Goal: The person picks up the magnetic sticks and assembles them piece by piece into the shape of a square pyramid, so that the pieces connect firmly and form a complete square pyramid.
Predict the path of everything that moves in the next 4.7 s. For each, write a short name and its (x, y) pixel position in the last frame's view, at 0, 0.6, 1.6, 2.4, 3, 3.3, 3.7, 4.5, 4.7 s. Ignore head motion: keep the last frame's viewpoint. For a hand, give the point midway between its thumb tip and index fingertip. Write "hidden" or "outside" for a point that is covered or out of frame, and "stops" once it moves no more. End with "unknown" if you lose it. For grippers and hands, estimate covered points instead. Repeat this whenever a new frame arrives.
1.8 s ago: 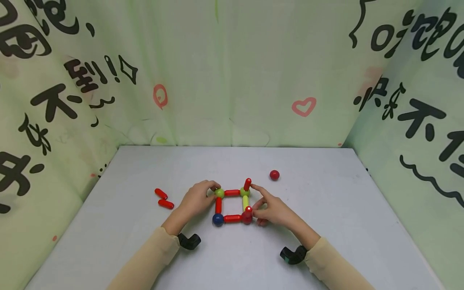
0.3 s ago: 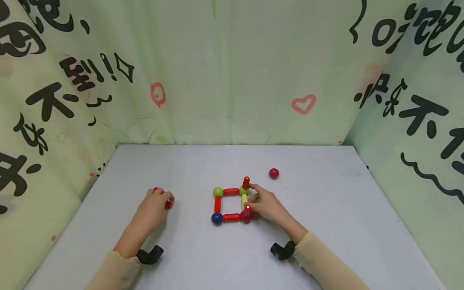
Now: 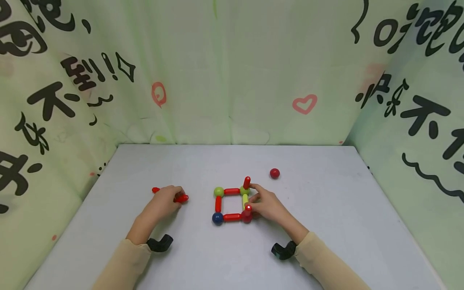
red magnetic stick: (181, 198) (209, 182) (219, 186) (227, 181) (243, 187) stops
red magnetic stick: (157, 190) (157, 190) (157, 190) (157, 190) (157, 190) (157, 190) (168, 192) (192, 195) (209, 186)
left hand: (190, 200) (218, 185) (223, 202) (216, 206) (221, 191) (215, 193) (182, 192) (200, 195) (217, 189)
right hand: (253, 194) (254, 194) (255, 189) (260, 194) (257, 207) (255, 201) stops

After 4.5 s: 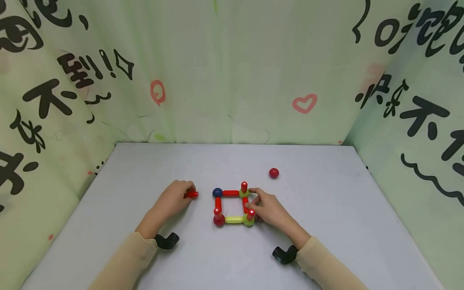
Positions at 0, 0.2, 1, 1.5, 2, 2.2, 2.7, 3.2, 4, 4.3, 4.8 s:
red magnetic stick: (191, 195) (208, 186) (217, 184) (220, 186) (220, 185) (220, 186) (220, 187) (220, 184) stops
left hand: (199, 194) (216, 188) (224, 191) (228, 193) (228, 192) (225, 194) (226, 207) (227, 204) (227, 213) (230, 209) (234, 206)
right hand: (253, 198) (253, 198) (253, 196) (252, 195) (253, 196) (252, 196) (252, 196) (255, 195) (256, 215) (253, 210) (251, 207)

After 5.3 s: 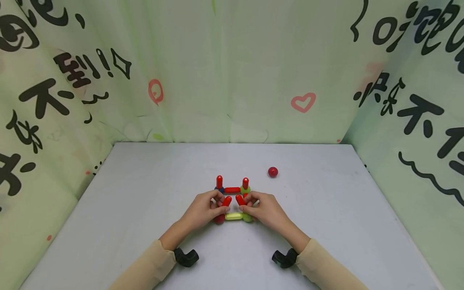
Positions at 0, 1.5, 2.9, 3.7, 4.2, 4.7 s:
red magnetic stick: (246, 183) (239, 191) (241, 191) (241, 191) (242, 190) hidden
red magnetic stick: (219, 181) (227, 191) stops
red magnetic ball: (273, 172) (273, 172) (269, 178) (235, 190) stops
left hand: (233, 204) (234, 190) (228, 202) (230, 202) (232, 201) (235, 197)
right hand: (248, 205) (246, 190) (273, 177) (241, 188) (244, 192) (242, 194)

